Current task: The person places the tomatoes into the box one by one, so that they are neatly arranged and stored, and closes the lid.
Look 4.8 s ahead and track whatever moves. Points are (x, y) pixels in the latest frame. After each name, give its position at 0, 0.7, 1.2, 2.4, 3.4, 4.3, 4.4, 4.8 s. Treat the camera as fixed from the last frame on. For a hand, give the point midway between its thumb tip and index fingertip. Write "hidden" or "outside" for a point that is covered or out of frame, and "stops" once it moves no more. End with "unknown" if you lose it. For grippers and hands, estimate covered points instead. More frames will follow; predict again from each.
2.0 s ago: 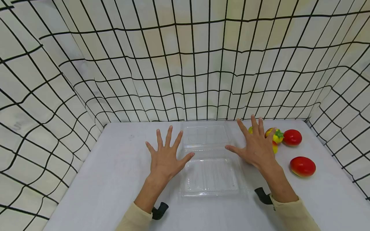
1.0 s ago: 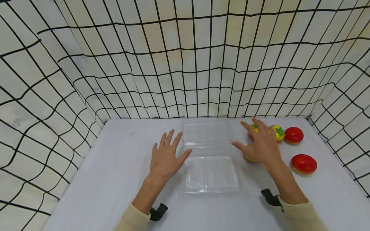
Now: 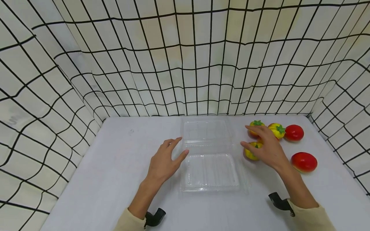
red and yellow tomato with green stem: (253, 151) (253, 151) (253, 151) (252, 152) (249, 144) (243, 141) (242, 140) (237, 139)
left hand: (178, 144) (177, 147) (177, 149) (176, 152) stops
right hand: (236, 135) (241, 141) (243, 143) (243, 153) (242, 142) (235, 140) (234, 139) (228, 137)

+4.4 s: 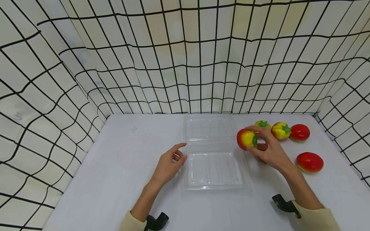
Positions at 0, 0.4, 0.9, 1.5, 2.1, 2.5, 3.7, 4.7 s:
red and yellow tomato with green stem: (247, 139) (242, 138) (235, 137) (227, 139) (220, 140) (215, 143) (204, 150) (198, 153)
right hand: (238, 138) (232, 136) (226, 135) (219, 138) (213, 139) (208, 142) (198, 149) (191, 153)

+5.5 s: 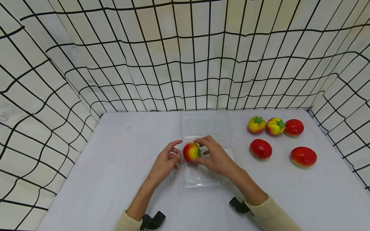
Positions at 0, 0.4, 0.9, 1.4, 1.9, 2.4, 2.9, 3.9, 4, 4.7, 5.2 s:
right hand: (186, 152) (186, 152) (186, 150) (188, 149) (196, 145) (206, 139) (214, 137) (230, 134) (233, 134) (243, 134) (248, 136)

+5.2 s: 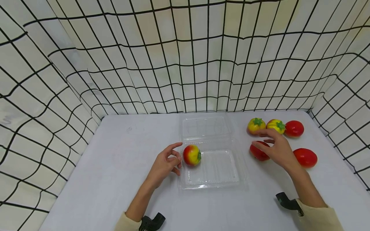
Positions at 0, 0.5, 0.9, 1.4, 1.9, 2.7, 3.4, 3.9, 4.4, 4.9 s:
red and yellow tomato with green stem: (260, 151) (260, 151) (260, 151) (261, 149) (260, 147) (258, 143) (256, 140) (253, 139) (248, 138) (245, 137)
right hand: (247, 137) (248, 141) (248, 145) (248, 149) (250, 146) (249, 141) (248, 138) (246, 137) (241, 135) (238, 134)

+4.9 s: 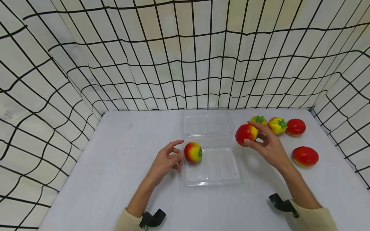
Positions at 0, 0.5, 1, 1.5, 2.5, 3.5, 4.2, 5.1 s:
red and yellow tomato with green stem: (246, 135) (240, 137) (232, 142) (226, 145) (214, 154) (203, 165) (198, 167) (194, 169)
right hand: (239, 132) (232, 136) (224, 140) (219, 143) (207, 152) (196, 162) (191, 165) (186, 166)

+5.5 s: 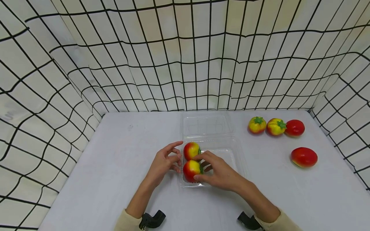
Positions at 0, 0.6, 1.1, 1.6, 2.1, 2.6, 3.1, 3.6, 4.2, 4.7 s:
right hand: (185, 169) (186, 170) (187, 168) (200, 156) (219, 144) (233, 139) (244, 137) (256, 136) (267, 136) (275, 137)

